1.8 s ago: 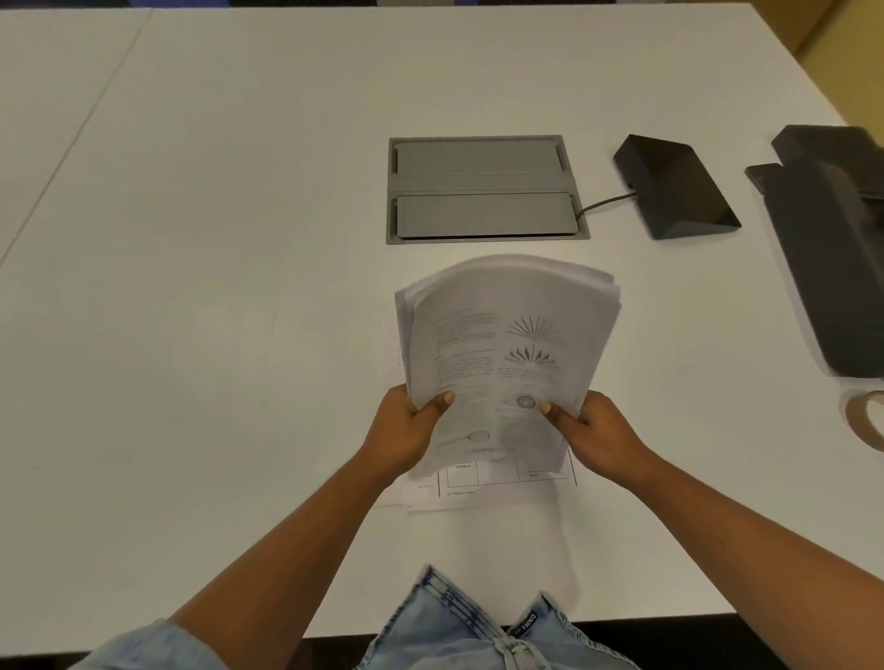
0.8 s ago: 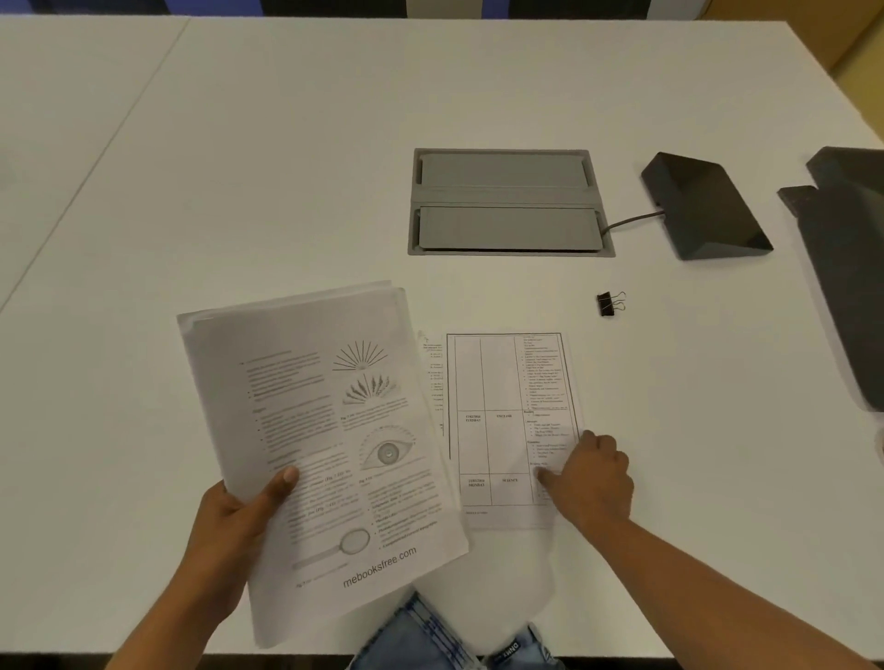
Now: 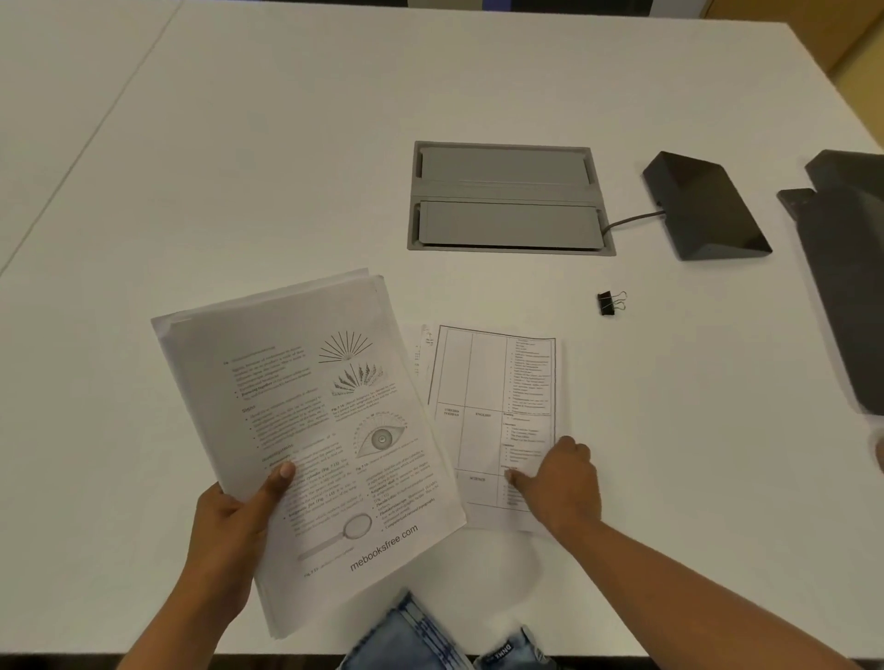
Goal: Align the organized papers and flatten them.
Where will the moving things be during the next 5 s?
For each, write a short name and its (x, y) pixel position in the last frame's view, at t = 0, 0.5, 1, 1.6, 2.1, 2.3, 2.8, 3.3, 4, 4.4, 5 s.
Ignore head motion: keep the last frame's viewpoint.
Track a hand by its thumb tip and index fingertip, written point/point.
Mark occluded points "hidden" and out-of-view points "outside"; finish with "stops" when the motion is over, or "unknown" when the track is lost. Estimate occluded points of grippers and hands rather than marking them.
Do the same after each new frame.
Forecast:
stack of printed papers: (315, 445) (321, 447) (352, 443) (470, 446) (524, 419) (530, 425) (593, 452) (631, 458) (548, 428) (535, 432) (553, 376)
sheets with printed table: (493, 421) (513, 418) (600, 377) (497, 403) (520, 415) (528, 417) (592, 439) (629, 442) (630, 378) (620, 368) hidden
single printed text sheet: hidden (435, 375) (435, 375) hidden hidden hidden (451, 411) (428, 393) (541, 402) (523, 417) (551, 378)
left hand: (292, 466)/(291, 454) (296, 465)/(294, 453) (329, 456)/(326, 447) (399, 406)/(430, 408) (468, 438)/(465, 412) (476, 434)/(471, 408) (441, 461)/(375, 441) (376, 426)/(389, 430) (462, 442)/(472, 437) (452, 395)/(458, 385) (491, 404)/(471, 366)
right hand: (506, 468)/(556, 454) (544, 451)/(568, 445) (647, 440)/(642, 405) (549, 491)/(558, 405) (584, 429)/(562, 415) (587, 433)/(570, 418) (639, 465)/(629, 451) (701, 490)/(673, 460) (598, 442)/(585, 430) (614, 425)/(578, 423) (580, 410)/(580, 373)

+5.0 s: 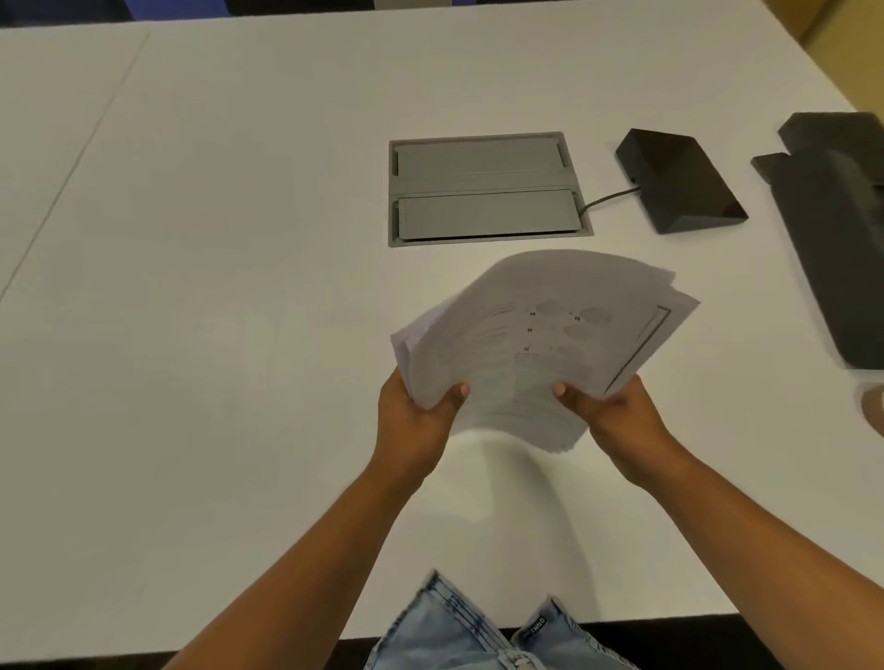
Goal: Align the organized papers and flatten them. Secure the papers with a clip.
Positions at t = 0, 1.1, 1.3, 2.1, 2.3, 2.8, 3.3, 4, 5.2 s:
stack of printed papers: (525, 352) (518, 380) (515, 383) (510, 347) (496, 343) (496, 365) (479, 352) (479, 359) (480, 362)
single printed text sheet: (518, 352) (514, 384) (513, 387) (508, 351) (496, 347) (493, 366) (479, 354) (480, 361) (481, 364)
black binder clip: (590, 279) (590, 279) (590, 279) (590, 279) (590, 279) (590, 279) (590, 279) (548, 270) (449, 273)
left hand: (468, 384)/(447, 350) (428, 323)/(453, 310) (470, 364)/(451, 329) (462, 369)/(448, 338) (456, 368)/(451, 344) (417, 290)/(418, 282) (431, 284)/(431, 278) (425, 298)/(428, 292) (425, 301)/(428, 294)
right hand: (553, 382)/(552, 348) (556, 395)/(556, 346) (554, 397)/(555, 351) (529, 390)/(533, 355) (529, 396)/(524, 385) (541, 417)/(526, 400) (575, 331)/(574, 332) (552, 265)/(558, 265) (456, 270)/(448, 261)

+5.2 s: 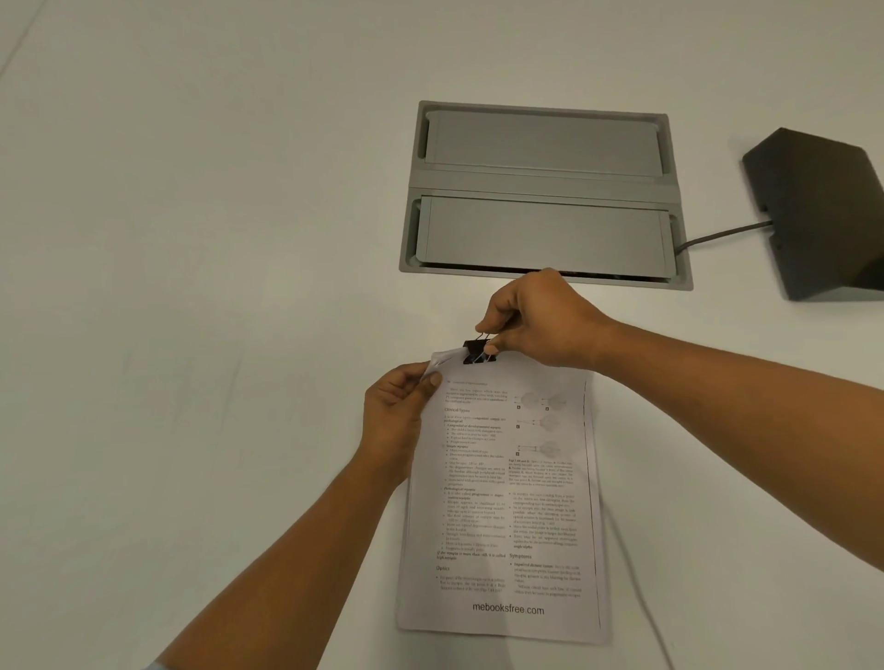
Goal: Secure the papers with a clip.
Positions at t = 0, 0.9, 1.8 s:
stack of printed papers: (507, 490) (513, 437) (506, 395)
single printed text sheet: (507, 490) (513, 437) (506, 395)
black binder clip: (479, 349) (472, 302) (471, 269)
left hand: (439, 378)/(444, 366) (442, 332)/(442, 318) (454, 347)/(420, 300)
right hand: (490, 345)/(480, 327) (579, 363)/(569, 353) (548, 343)/(578, 294)

